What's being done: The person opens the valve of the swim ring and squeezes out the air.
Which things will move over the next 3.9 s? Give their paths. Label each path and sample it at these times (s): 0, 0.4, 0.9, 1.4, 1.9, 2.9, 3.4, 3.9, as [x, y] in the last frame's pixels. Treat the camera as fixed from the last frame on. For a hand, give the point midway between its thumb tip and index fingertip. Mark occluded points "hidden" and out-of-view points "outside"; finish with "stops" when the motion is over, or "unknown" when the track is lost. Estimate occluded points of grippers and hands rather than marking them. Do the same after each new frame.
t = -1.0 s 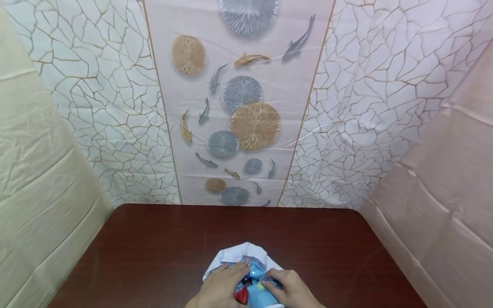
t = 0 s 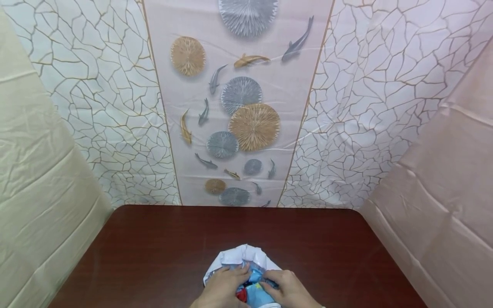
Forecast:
left hand: [258, 288] [258, 288] [259, 288] [258, 289] [258, 288] [258, 283] [259, 280] [260, 276]

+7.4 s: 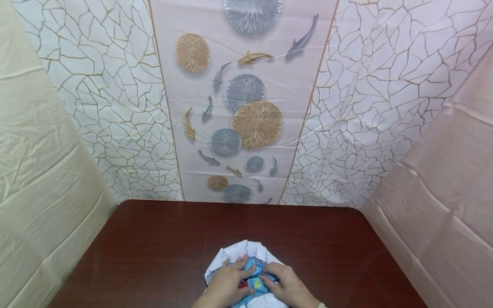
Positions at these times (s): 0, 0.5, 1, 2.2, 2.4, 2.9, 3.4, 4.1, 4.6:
right hand: [265, 276] [265, 276] [267, 273] [284, 257] [283, 258] [284, 259] [292, 254] [297, 251] [288, 252]

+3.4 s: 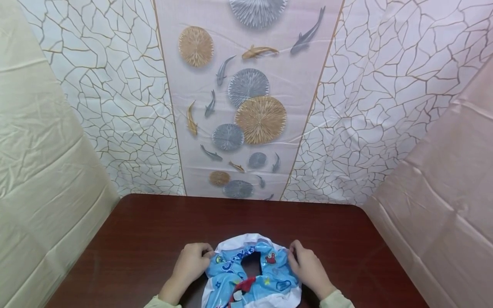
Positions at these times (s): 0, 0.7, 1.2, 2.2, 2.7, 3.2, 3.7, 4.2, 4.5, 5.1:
blue and white Spider-Man swim ring: [251, 273] [248, 275] [248, 275] [247, 277] [241, 279] [241, 276] stops
left hand: [219, 252] [204, 252] [215, 249] [218, 247] [207, 245] [199, 261] [202, 257] [199, 254] [195, 254] [196, 258]
right hand: [293, 251] [299, 248] [289, 248] [286, 250] [286, 251] [293, 264] [292, 267] [295, 258] [302, 258] [299, 263]

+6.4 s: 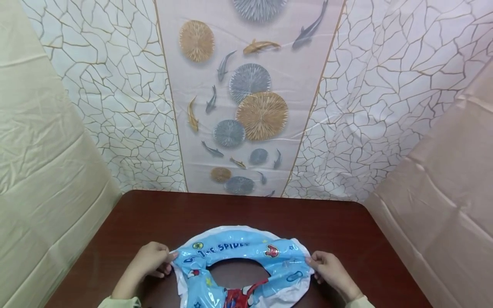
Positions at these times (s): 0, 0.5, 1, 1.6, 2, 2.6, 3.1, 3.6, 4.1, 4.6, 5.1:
blue and white Spider-Man swim ring: [241, 270] [240, 268] [242, 265] [241, 260] [242, 258] [242, 257] [241, 253] [242, 252] [241, 256] stops
left hand: [180, 256] [186, 266] [200, 278] [194, 263] [181, 259] [182, 268] [192, 278] [188, 281] [190, 296] [193, 298] [185, 265]
right hand: [310, 261] [308, 264] [307, 263] [309, 261] [317, 258] [317, 265] [309, 274] [311, 276] [309, 290] [311, 298] [313, 264]

